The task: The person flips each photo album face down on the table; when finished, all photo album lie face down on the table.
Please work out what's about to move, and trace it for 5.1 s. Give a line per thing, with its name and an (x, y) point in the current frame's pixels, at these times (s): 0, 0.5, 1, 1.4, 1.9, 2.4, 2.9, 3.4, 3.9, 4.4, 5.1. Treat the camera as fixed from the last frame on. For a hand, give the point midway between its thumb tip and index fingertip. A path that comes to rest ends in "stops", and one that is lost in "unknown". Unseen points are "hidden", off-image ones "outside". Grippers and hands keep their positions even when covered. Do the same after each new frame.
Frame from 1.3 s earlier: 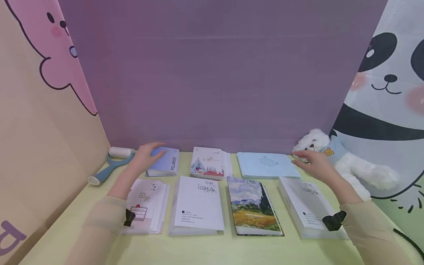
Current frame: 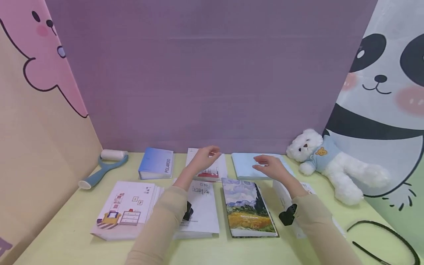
light blue whale photo album: (260, 166) (260, 166) (260, 166) (260, 166) (263, 166) (262, 165) (261, 164) (260, 162) (259, 161) (259, 161) (254, 153)
left hand: (228, 151) (239, 157) (247, 165) (244, 166) (243, 166) (242, 164) (240, 163) (239, 161) (243, 160) (245, 155) (253, 152)
right hand: (260, 161) (256, 167) (252, 171) (253, 171) (255, 172) (254, 171) (253, 170) (252, 168) (251, 164) (255, 154) (260, 139)

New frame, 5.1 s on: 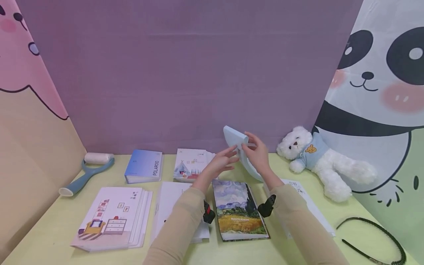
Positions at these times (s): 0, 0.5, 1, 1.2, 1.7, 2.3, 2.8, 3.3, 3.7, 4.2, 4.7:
light blue whale photo album: (244, 153) (241, 144) (241, 147) (243, 149) (247, 154) (249, 161) (251, 164) stops
left hand: (243, 151) (245, 155) (239, 160) (239, 161) (242, 165) (242, 168) (242, 169) (242, 168) (243, 168) (239, 168) (239, 169)
right hand: (250, 138) (259, 130) (269, 132) (271, 134) (275, 137) (282, 151) (284, 159) (286, 165) (284, 168) (281, 167) (280, 168)

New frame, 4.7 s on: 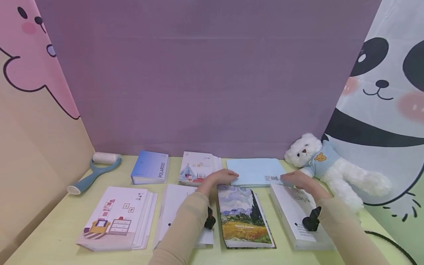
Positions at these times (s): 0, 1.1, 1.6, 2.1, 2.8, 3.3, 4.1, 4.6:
left hand: (246, 174) (244, 170) (231, 158) (208, 151) (185, 159) (189, 170) (190, 174) (191, 175)
right hand: (287, 175) (282, 167) (265, 154) (238, 156) (217, 162) (213, 168) (213, 177) (214, 177)

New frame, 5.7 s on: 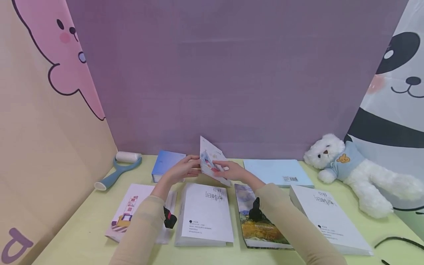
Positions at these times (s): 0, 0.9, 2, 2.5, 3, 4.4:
left hand: (209, 159) (213, 154) (216, 157) (216, 161) (220, 166) (204, 177)
right hand: (222, 166) (222, 159) (225, 154) (227, 153) (232, 154) (235, 168)

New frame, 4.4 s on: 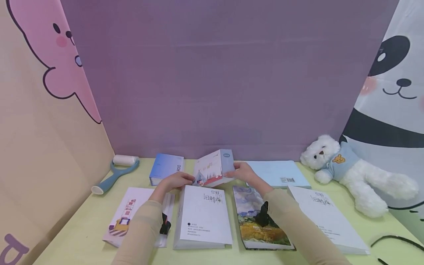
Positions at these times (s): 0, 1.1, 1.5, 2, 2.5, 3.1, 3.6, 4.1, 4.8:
left hand: (202, 179) (202, 177) (202, 177) (202, 173) (194, 162) (173, 159) (161, 162) (161, 168) (162, 173)
right hand: (233, 169) (233, 179) (233, 176) (234, 177) (231, 165) (209, 162) (193, 165) (187, 169) (187, 179)

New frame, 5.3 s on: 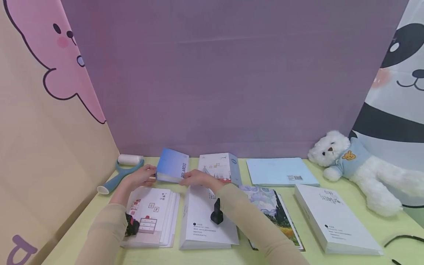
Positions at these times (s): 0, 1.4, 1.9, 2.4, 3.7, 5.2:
left hand: (167, 169) (167, 163) (172, 161) (177, 163) (178, 175) (173, 175)
right hand: (191, 177) (180, 170) (182, 161) (188, 159) (195, 166) (193, 173)

